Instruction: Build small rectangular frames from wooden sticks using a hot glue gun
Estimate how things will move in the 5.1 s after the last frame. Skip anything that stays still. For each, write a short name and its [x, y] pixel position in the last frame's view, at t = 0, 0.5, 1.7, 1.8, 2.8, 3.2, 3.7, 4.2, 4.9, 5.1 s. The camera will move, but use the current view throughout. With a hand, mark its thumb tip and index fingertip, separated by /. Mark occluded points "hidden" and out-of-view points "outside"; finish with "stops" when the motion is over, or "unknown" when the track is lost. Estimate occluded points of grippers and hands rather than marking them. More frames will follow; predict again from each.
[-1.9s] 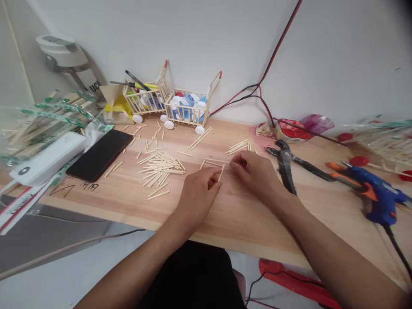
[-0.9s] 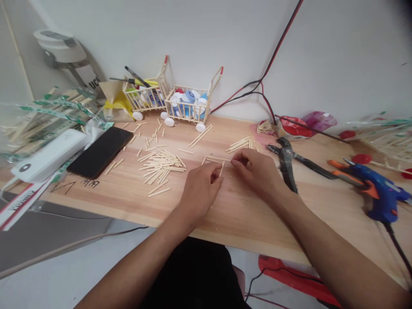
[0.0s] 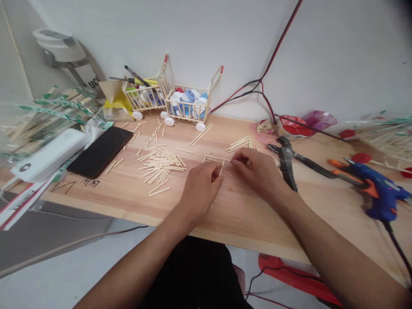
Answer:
rectangular wooden stick frame: [214, 168] [213, 168] [212, 168] [212, 168] [207, 189] [207, 189] [211, 184] [215, 188] [219, 188] [219, 187]
left hand: [220, 179]/[227, 171] [221, 177]/[226, 173] [217, 176]/[222, 170] [218, 173]/[223, 171] [208, 148]/[211, 153] [215, 161]/[219, 162] [214, 153]/[215, 159] [216, 156]/[219, 160] [219, 158]/[221, 162] [218, 159]/[217, 158]
right hand: [236, 162]/[235, 165] [236, 163]/[235, 166] [235, 163]/[233, 165] [235, 163]/[233, 165] [234, 160]/[234, 163] [231, 158]/[231, 160] [232, 168]/[231, 174] [222, 167]/[224, 180] [224, 166]/[227, 177] [225, 165]/[227, 176]

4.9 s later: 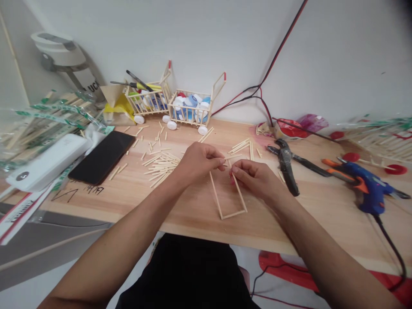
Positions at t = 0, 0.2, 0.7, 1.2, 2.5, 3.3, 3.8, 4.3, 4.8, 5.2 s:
left hand: [225, 161]/[227, 164] [225, 162]/[223, 161] [224, 161]/[223, 163] [224, 162]/[222, 164] [223, 164]/[221, 168] [220, 166]/[221, 169] [219, 167]/[221, 171] [218, 167]/[219, 172] [217, 169]/[217, 173] [219, 170]/[217, 175]

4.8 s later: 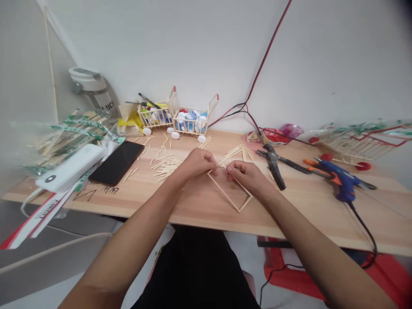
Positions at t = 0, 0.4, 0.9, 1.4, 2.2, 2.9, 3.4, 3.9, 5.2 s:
rectangular wooden stick frame: [230, 186] [230, 187] [231, 185] [231, 181] [231, 174] stops
left hand: [216, 168]/[217, 172] [218, 168]/[217, 173] [217, 169]/[217, 174] [216, 164]/[215, 169] [220, 161]/[218, 165] stops
right hand: [228, 169]/[231, 178] [227, 168]/[231, 177] [227, 169]/[230, 177] [226, 164]/[231, 172] [228, 161]/[231, 168] stops

